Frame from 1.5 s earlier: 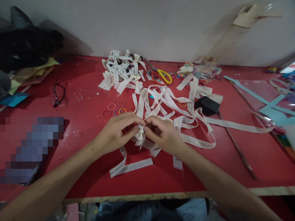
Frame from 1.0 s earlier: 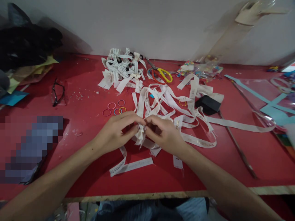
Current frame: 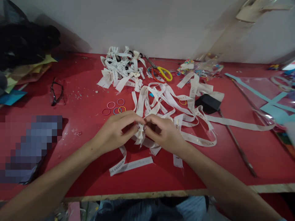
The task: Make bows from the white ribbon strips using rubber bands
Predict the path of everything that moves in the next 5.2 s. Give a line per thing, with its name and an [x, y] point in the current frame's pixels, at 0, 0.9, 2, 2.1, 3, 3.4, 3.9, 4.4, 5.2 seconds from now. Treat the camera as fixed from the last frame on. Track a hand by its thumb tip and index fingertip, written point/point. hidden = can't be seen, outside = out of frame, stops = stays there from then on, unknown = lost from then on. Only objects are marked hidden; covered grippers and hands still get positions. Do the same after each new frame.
white ribbon bow with yellow rubber band: [140, 133] [141, 133] [142, 131] [143, 131] [147, 125] [149, 124] [146, 124] [142, 132] [143, 123]
left hand: [137, 124]/[144, 125] [139, 124]/[145, 125] [143, 121]/[143, 124] [144, 121]/[142, 125] [147, 129]/[142, 125] [144, 124]/[139, 125] [142, 122]/[140, 121] [143, 123]/[142, 125] [144, 127]/[142, 120]
right hand: [145, 128]/[147, 129] [146, 127]/[147, 130] [146, 125]/[147, 128] [147, 125]/[148, 128] [152, 120]/[152, 124] [154, 121]/[157, 127] [150, 125]/[154, 129] [145, 126]/[148, 131] [149, 122]/[147, 121]

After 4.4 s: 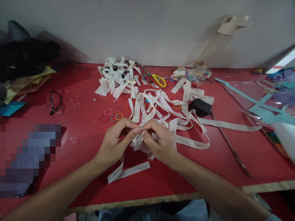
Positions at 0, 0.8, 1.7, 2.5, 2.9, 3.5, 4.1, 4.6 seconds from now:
white ribbon bow with yellow rubber band: [138, 138] [139, 129] [139, 129] [138, 127] [137, 126] [136, 126] [136, 125] [137, 128]
left hand: [138, 129]/[138, 131] [140, 132]/[137, 126] [138, 126]/[134, 128] [135, 120]/[133, 124] [136, 120]/[133, 123] [137, 125]/[133, 123] [136, 123]/[133, 123] [135, 125]/[135, 127]
right hand: [141, 132]/[144, 137] [144, 128]/[142, 127] [142, 127]/[143, 130] [143, 122]/[143, 128] [141, 121]/[143, 126] [139, 125]/[139, 129] [140, 128]/[139, 128] [141, 126]/[141, 128]

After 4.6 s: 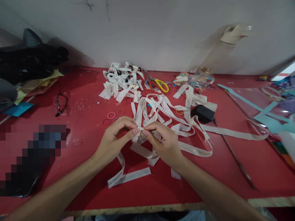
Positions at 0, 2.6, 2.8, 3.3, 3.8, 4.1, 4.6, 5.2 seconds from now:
white ribbon bow with yellow rubber band: [140, 133] [137, 139] [143, 136] [141, 139] stops
left hand: [137, 130]/[137, 132] [101, 167]/[104, 170] [134, 131]/[136, 131] [141, 130]/[143, 131] [137, 132]/[139, 130] [138, 132]/[143, 131] [137, 131]/[141, 131] [141, 134]/[143, 133]
right hand: [144, 132]/[143, 133] [142, 133]/[143, 137] [149, 131]/[150, 135] [147, 129]/[149, 135] [145, 132]/[144, 131] [144, 134]/[145, 134] [143, 134]/[145, 134] [145, 135]/[146, 138]

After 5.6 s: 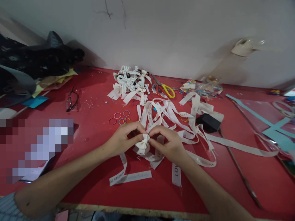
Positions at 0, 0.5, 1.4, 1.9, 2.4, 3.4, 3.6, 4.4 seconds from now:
white ribbon bow with yellow rubber band: [143, 143] [145, 143] [146, 139] [147, 136] [152, 134] [152, 128] [150, 127] [149, 126]
left hand: [146, 136]/[146, 137] [146, 136]/[146, 138] [144, 133]/[146, 133] [145, 132]/[146, 129] [150, 138]/[147, 136] [148, 132]/[142, 132] stops
right hand: [148, 138]/[150, 139] [150, 136]/[149, 140] [150, 135]/[147, 137] [153, 133]/[151, 136] [158, 131]/[157, 135] [160, 130]/[159, 129] [152, 135]/[152, 134] [150, 132]/[151, 133]

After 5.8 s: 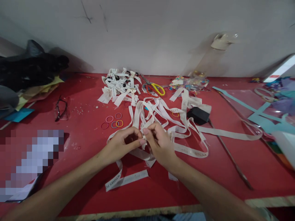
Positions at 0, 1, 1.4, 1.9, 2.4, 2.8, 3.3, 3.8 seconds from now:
white ribbon bow with yellow rubber band: [144, 138] [144, 135] [145, 134] [144, 131] [139, 130] [139, 129] [140, 129] [138, 129]
left hand: [146, 140]/[141, 142] [144, 135]/[141, 138] [144, 138]/[140, 140] [144, 137]/[138, 138] [140, 134]/[135, 138] stops
right hand: [144, 129]/[147, 136] [141, 133]/[145, 136] [143, 130]/[146, 135] [142, 131]/[142, 125] [144, 134]/[142, 132] [141, 137]/[140, 136] [140, 136]/[144, 138] [139, 137]/[139, 135]

